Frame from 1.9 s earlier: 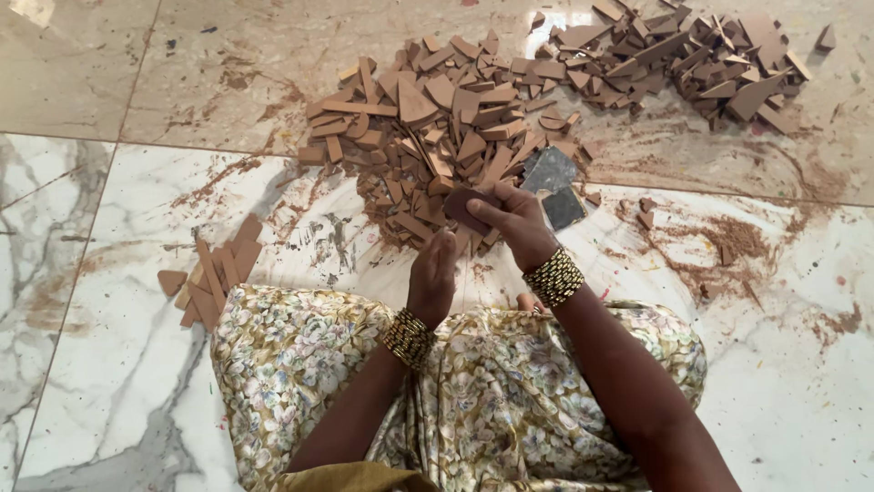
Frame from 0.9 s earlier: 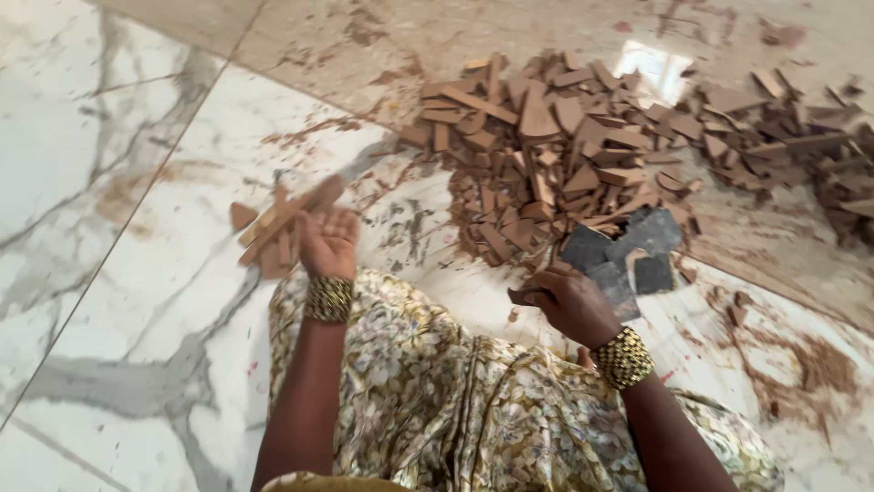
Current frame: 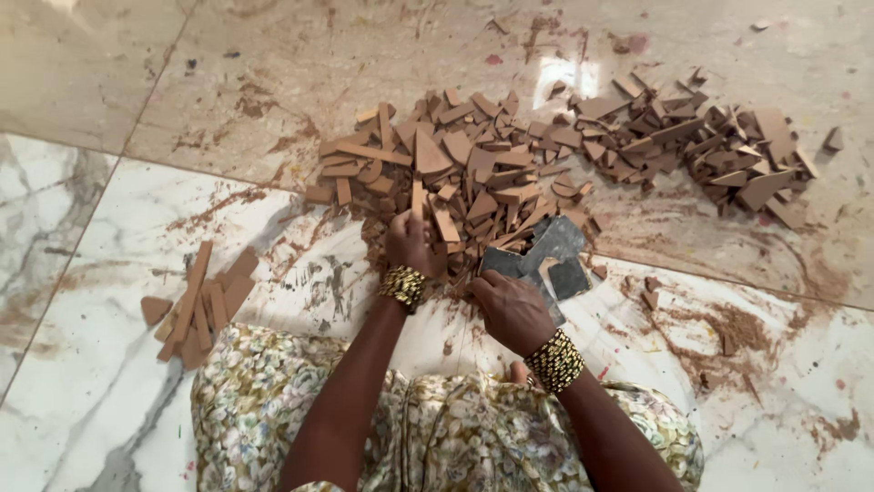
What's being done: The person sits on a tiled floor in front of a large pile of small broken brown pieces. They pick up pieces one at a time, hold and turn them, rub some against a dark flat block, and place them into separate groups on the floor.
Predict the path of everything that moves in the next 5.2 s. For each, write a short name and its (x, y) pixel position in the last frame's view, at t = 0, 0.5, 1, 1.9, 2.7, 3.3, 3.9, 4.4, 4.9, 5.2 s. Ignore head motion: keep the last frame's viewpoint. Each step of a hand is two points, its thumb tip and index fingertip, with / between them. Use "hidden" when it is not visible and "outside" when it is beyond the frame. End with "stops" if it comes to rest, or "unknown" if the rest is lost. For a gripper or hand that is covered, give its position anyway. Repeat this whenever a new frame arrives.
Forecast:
dark reddish sandpaper piece: (467, 290) (458, 263) (515, 213) (516, 222) (446, 295) (452, 304) (495, 232) (490, 238) (481, 226) (476, 231)
thin brown strip: (417, 202) (443, 288) (482, 265) (485, 275) (420, 275) (334, 288) (249, 302) stops
flat rectangular brown piece: (445, 225) (445, 225) (445, 225) (445, 225) (445, 225) (445, 225) (459, 249) (466, 311) (463, 302) (459, 294)
left hand: (419, 204)/(418, 206) (451, 287)/(459, 286) (452, 288)/(462, 288) (460, 298)/(465, 290) (408, 244)/(427, 244) (322, 255)/(307, 241) (452, 250)/(447, 235) (435, 247)/(488, 238) (404, 239)/(465, 220) (388, 242)/(438, 216)
right hand: (475, 298)/(473, 293) (464, 256)/(462, 237) (520, 210)/(516, 199) (515, 215)/(516, 211) (438, 302)/(429, 302) (444, 309)/(447, 306) (487, 237)/(487, 224) (485, 245)/(482, 238) (479, 230)/(485, 221) (471, 237)/(469, 232)

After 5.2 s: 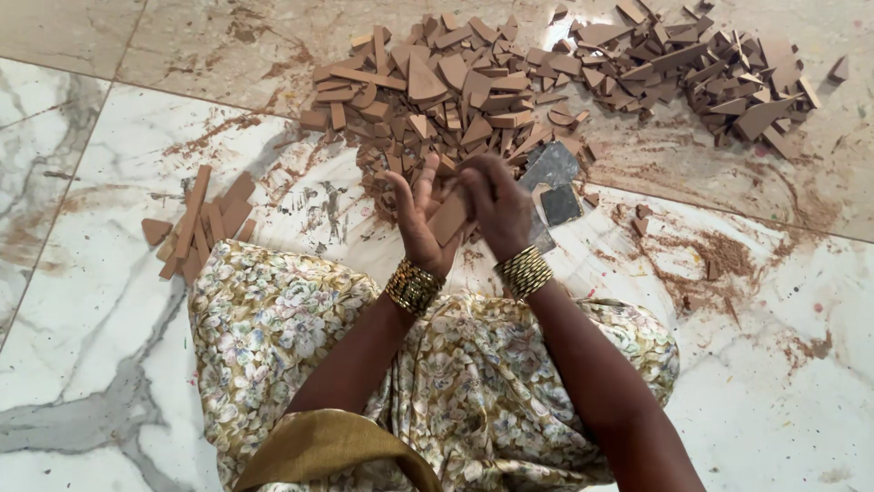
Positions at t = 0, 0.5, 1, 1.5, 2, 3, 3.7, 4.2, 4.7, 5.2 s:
dark reddish sandpaper piece: (472, 171) (432, 214) (443, 191) (461, 194) (486, 180) (496, 170) (459, 196) (475, 199) (450, 218) (455, 216)
flat rectangular brown piece: (449, 216) (451, 194) (430, 219) (453, 144) (445, 193) (446, 208) (432, 193) (440, 217) (424, 226) (409, 209)
left hand: (382, 178)/(435, 158) (381, 181)/(433, 164) (378, 187)/(429, 173) (384, 176)/(442, 166) (437, 193)/(450, 191) (399, 182)/(470, 170) (422, 206)/(440, 165) (410, 203)/(424, 161) (378, 193)/(447, 178) (384, 189)/(432, 179)
right hand: (467, 177)/(465, 172) (441, 205)/(441, 194) (441, 208)/(441, 197) (456, 192)/(453, 183) (479, 178)/(477, 162) (471, 185)/(484, 175) (462, 193)/(469, 190) (468, 200)/(474, 197) (449, 210)/(465, 196) (445, 215)/(460, 202)

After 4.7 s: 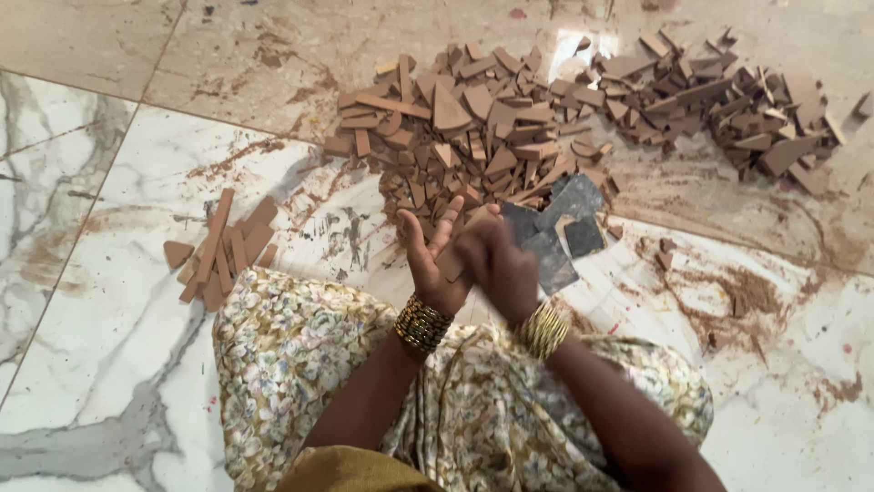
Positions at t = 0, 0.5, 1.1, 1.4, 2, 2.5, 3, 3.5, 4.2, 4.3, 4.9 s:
dark reddish sandpaper piece: (468, 243) (473, 240) (497, 235) (523, 228) (501, 207) (502, 196) (500, 196) (527, 182) (519, 203) (507, 206) (520, 206)
flat rectangular brown piece: (452, 260) (434, 241) (229, 260) stops
small rounded triangular brown piece: hidden hidden hidden hidden (471, 223) (471, 211) (473, 217) (453, 212) (488, 228) (480, 226) (480, 213)
left hand: (398, 216)/(464, 201) (402, 212)/(448, 201) (327, 205)/(302, 189) (470, 221)/(456, 197) (446, 197)/(487, 198) (449, 198)/(480, 184) (444, 196)/(478, 189) (418, 193)/(472, 196) (470, 204)/(488, 221) (462, 202)/(482, 218) (461, 189)/(484, 199)
right hand: (468, 235)/(484, 221) (464, 240)/(478, 226) (490, 233)/(506, 212) (515, 236)/(539, 200) (499, 214)/(514, 181) (497, 201)/(504, 184) (495, 204)/(505, 184) (534, 176)/(535, 165) (513, 192)/(520, 182) (502, 204)/(504, 200) (519, 200)/(524, 193)

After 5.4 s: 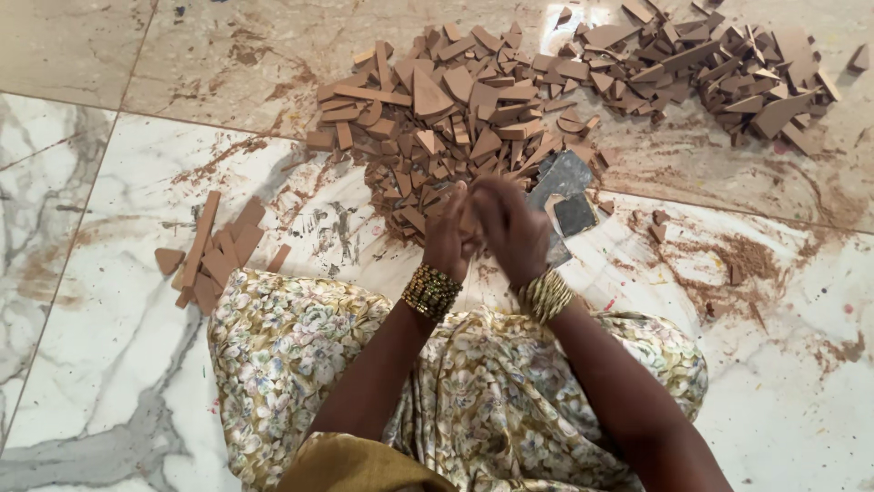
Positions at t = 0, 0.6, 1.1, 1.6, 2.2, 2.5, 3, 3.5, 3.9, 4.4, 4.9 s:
dark reddish sandpaper piece: (485, 197) (493, 198) (478, 228) (475, 233) (479, 211) (483, 220) (463, 219) (473, 207) (472, 208) (499, 180) (487, 192)
small rounded triangular brown piece: (467, 216) (473, 231) (465, 207) (454, 211) (448, 233) (454, 249) (451, 208) (462, 218) (470, 225) (480, 234) (458, 231)
left hand: (456, 187)/(477, 205) (457, 205)/(473, 207) (454, 195)/(467, 208) (441, 194)/(462, 207) (430, 194)/(469, 221) (430, 196)/(493, 225) (428, 193)/(473, 182) (439, 198)/(481, 199) (430, 196)/(484, 213) (473, 204)/(475, 209) (449, 195)/(458, 202)
right hand: (484, 190)/(483, 180) (479, 199)/(481, 198) (473, 215)/(481, 216) (468, 230)/(475, 228) (473, 210)/(476, 204) (474, 225)/(472, 217) (464, 204)/(482, 197) (466, 206)/(483, 206) (466, 205)/(481, 204) (501, 168)/(508, 177) (482, 176)/(486, 193)

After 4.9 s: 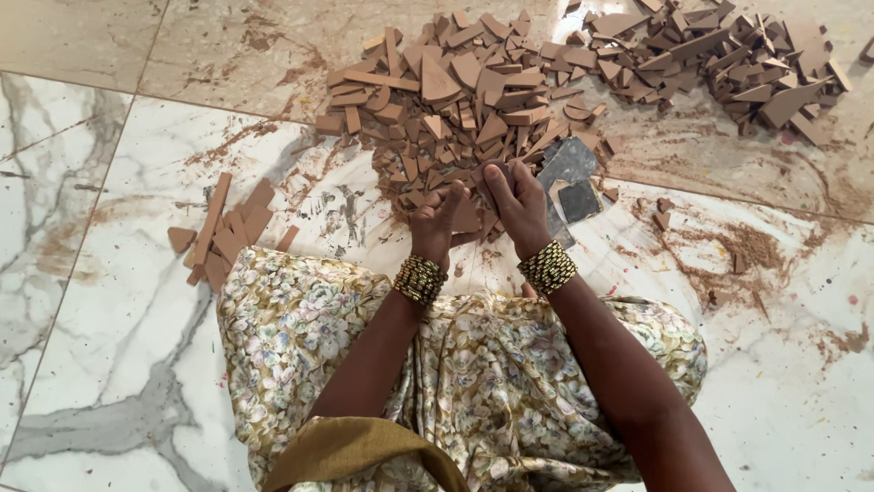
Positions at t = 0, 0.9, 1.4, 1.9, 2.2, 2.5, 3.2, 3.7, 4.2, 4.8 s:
dark reddish sandpaper piece: (494, 182) (463, 214) (492, 178) (476, 207) (498, 201) (489, 221) (475, 245) (460, 235) (467, 211) (477, 176)
small rounded triangular brown piece: (464, 215) (469, 189) (483, 212) (425, 206) (326, 219) (236, 230) stops
large fan-shaped brown piece: (437, 79) (437, 79) (437, 79) (437, 79) (437, 79) (437, 79) (433, 75) hidden hidden (438, 194)
left hand: (456, 184)/(465, 192) (455, 176)/(467, 196) (460, 184)/(476, 198) (412, 183)/(423, 202) (239, 196)/(234, 205) (301, 181)/(283, 175) (439, 122)/(414, 105) (461, 141)/(461, 131) (515, 151)/(503, 136) (412, 163)/(464, 162)
right hand: (489, 166)/(493, 183) (464, 194)/(470, 204) (483, 175)/(501, 194) (471, 200)/(476, 208) (491, 189)/(513, 211) (483, 213)/(495, 227) (465, 240)/(474, 239) (446, 237)/(463, 234) (470, 239)/(475, 231) (476, 175)/(488, 167)

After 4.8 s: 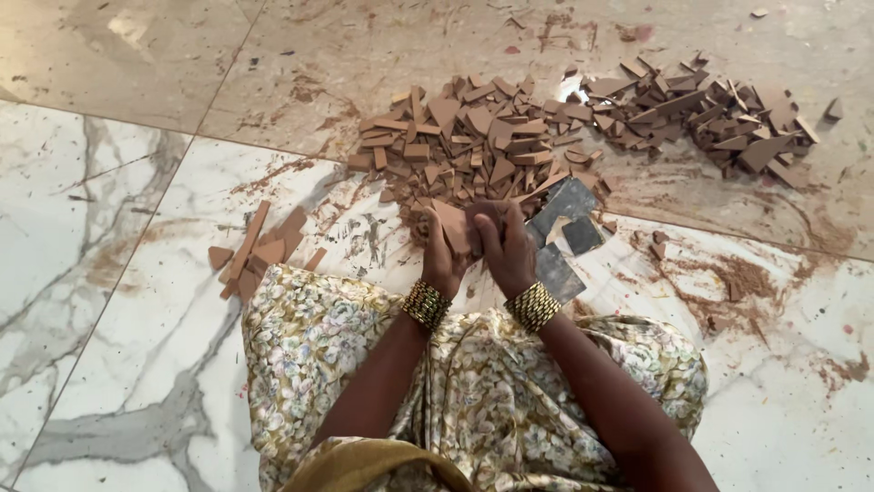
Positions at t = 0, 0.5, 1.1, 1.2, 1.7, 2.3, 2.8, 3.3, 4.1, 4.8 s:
dark reddish sandpaper piece: (486, 219) (481, 222) (495, 229) (509, 225) (504, 245) (496, 238) (462, 247) (462, 229) (483, 225) (486, 249)
large fan-shaped brown piece: (452, 227) (477, 250) (450, 221) (449, 227) (447, 255) (462, 240) (446, 222) (459, 213) (463, 243) (465, 246)
left hand: (428, 207)/(474, 208) (447, 219)/(480, 222) (413, 207)/(445, 195) (414, 218)/(445, 204) (434, 238)/(467, 235) (452, 223)/(486, 226) (446, 221)/(475, 226) (461, 209)/(500, 214) (458, 232)/(492, 224) (465, 236)/(500, 227)
right hand: (486, 217)/(496, 211) (468, 220)/(484, 224) (486, 220)/(499, 227) (504, 215)/(514, 221) (501, 245)/(513, 235) (495, 238)/(493, 229) (461, 249)/(456, 242) (459, 217)/(452, 215) (468, 223)/(464, 219) (484, 252)/(477, 247)

